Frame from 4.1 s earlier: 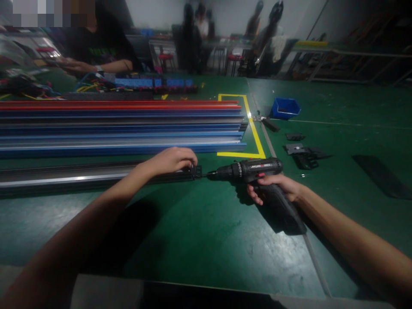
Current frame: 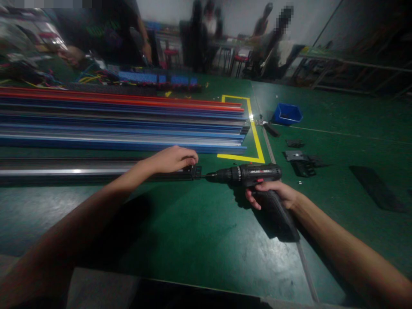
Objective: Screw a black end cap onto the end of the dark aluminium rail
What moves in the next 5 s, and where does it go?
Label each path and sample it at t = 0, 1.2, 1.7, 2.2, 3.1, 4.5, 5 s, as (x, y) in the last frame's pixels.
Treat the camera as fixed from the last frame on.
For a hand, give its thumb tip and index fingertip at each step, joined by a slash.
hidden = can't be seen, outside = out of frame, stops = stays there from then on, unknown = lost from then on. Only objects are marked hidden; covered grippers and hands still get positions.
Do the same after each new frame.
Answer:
left hand: (195, 162)/(195, 165) (193, 161)/(196, 165) (194, 161)/(196, 165) (194, 161)/(196, 165) (194, 161)/(195, 166) (196, 162)/(198, 164) (190, 187)/(193, 176)

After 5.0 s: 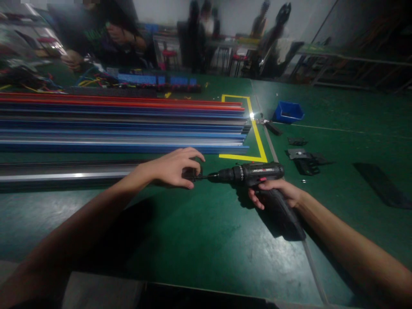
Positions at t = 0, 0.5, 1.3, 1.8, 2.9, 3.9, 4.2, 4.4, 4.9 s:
black cordless drill: (263, 179) (261, 179) (262, 178) (262, 179) (262, 179) (267, 181) (308, 177) (334, 176) (322, 177)
left hand: (192, 188)/(196, 177) (195, 184)/(194, 178) (197, 169)/(197, 171) (195, 167)/(195, 172) (195, 167)/(195, 172) (198, 169)/(199, 170) (200, 167)/(203, 162) (218, 162)/(219, 160) (237, 163)/(236, 166)
right hand: (260, 188)/(252, 194) (259, 187)/(251, 195) (259, 187)/(251, 193) (259, 187)/(252, 192) (259, 188)/(253, 193) (264, 194)/(252, 196) (301, 192)/(284, 189) (335, 191)/(312, 183) (321, 191)/(304, 180)

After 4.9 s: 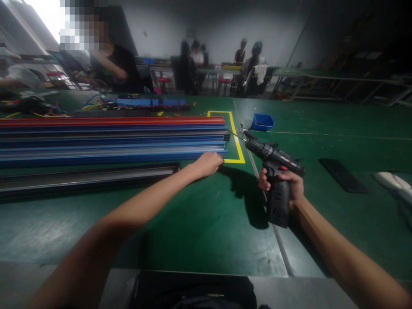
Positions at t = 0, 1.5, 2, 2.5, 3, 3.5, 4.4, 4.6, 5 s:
black cordless drill: (277, 167) (279, 177) (271, 195) (263, 185) (255, 185) stops
left hand: (218, 164)/(218, 167) (202, 181)/(203, 181) (199, 179)/(201, 179) (184, 162)/(182, 163) (187, 163)/(185, 163) (189, 165)/(187, 165) (189, 166)/(188, 168) (190, 167)/(187, 167) (193, 170)/(187, 160)
right hand: (277, 177)/(266, 170) (270, 191)/(258, 179) (254, 215)/(244, 207) (257, 203)/(243, 195) (257, 198)/(241, 198) stops

